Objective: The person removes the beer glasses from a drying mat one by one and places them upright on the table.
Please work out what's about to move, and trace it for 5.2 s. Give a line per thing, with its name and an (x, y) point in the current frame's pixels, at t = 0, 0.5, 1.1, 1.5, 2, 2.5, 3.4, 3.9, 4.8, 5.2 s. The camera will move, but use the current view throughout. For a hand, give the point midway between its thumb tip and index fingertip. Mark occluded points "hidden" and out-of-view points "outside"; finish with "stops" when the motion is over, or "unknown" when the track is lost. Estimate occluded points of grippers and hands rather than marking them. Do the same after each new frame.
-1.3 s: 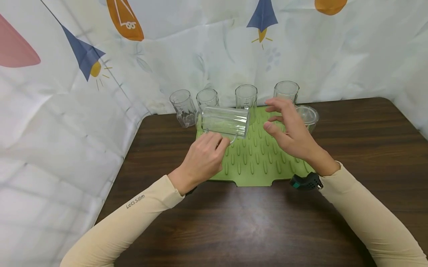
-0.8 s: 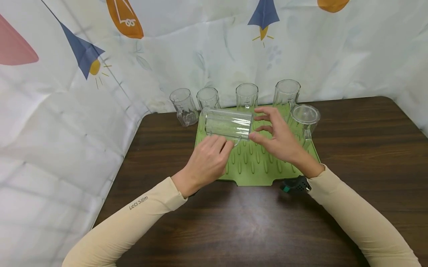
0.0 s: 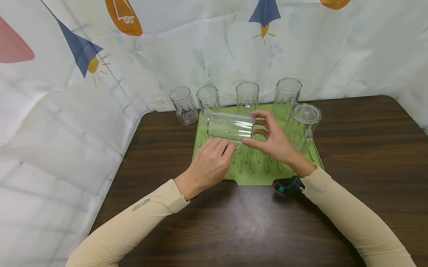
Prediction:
clear glass beer mug: (229, 127) (229, 127) (231, 126) (235, 122) (241, 114) (242, 113) (239, 112) (238, 111) (235, 108) (232, 106)
left hand: (221, 151) (221, 150) (223, 149) (221, 139) (201, 131) (207, 132) (209, 126) stops
right hand: (242, 127) (242, 127) (244, 126) (249, 121) (256, 114) (257, 114) (253, 114) (252, 114) (250, 114) (254, 112)

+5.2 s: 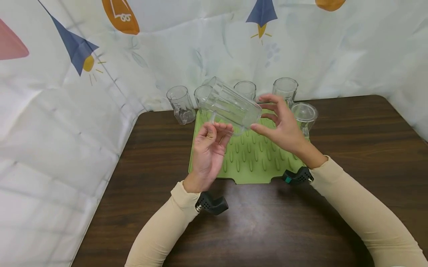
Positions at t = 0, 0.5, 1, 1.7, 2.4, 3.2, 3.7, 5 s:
clear glass beer mug: (231, 105) (224, 110) (213, 111) (185, 108) (161, 105) (146, 106) (151, 107) (160, 108)
left hand: (207, 126) (207, 129) (202, 130) (175, 127) (153, 123) (138, 119) (143, 118) (151, 117)
right hand: (252, 111) (268, 106) (295, 99) (316, 106) unknown

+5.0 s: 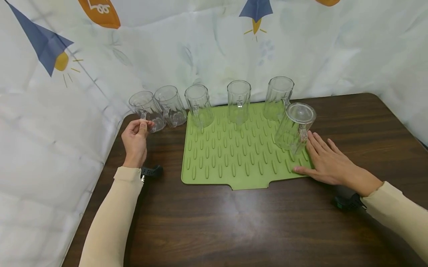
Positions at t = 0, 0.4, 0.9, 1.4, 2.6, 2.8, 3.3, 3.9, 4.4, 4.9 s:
left hand: (138, 120) (137, 120) (137, 120) (137, 121) (126, 117) (127, 114) (152, 111) (188, 115) (216, 119) (240, 126)

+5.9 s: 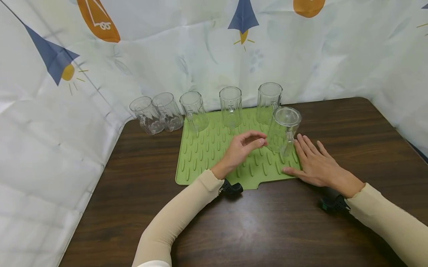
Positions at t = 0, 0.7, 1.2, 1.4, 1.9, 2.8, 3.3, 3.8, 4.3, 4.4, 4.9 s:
clear glass beer mug: (283, 131) (283, 131) (283, 131) (283, 131) (282, 129) (274, 126) (269, 124) (259, 121) (257, 125) (256, 124) (247, 122)
left hand: (260, 140) (279, 140) (289, 144) (289, 145) (286, 145) (276, 141) (267, 139) (256, 138) (250, 145) (248, 144) (236, 143)

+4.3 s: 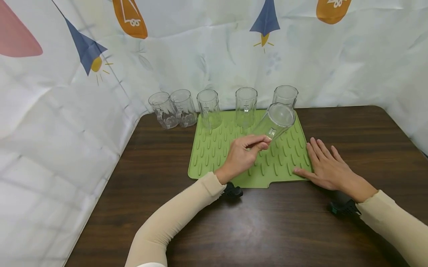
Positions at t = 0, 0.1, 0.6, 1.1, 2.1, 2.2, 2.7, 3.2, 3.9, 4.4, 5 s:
clear glass beer mug: (273, 125) (271, 124) (263, 121) (255, 122) (238, 118) (236, 118) (234, 118) (234, 120) (235, 124) (237, 126) (236, 128)
left hand: (265, 144) (263, 143) (251, 140) (241, 139) (227, 136) (227, 135) (224, 135) (225, 138) (226, 143) (228, 143) (231, 145)

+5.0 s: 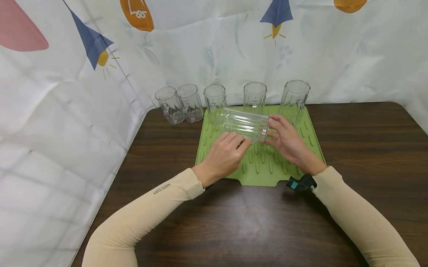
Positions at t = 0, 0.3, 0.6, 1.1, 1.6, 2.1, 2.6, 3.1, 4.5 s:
clear glass beer mug: (244, 125) (244, 125) (246, 125) (248, 123) (255, 119) (260, 115) (259, 115) (253, 120) (249, 116)
left hand: (239, 143) (240, 143) (241, 143) (248, 144) (237, 138) (227, 133) (234, 132) (229, 130) (232, 127)
right hand: (262, 118) (261, 120) (262, 120) (265, 118) (273, 111) (278, 107) (276, 110) (269, 114) (268, 117)

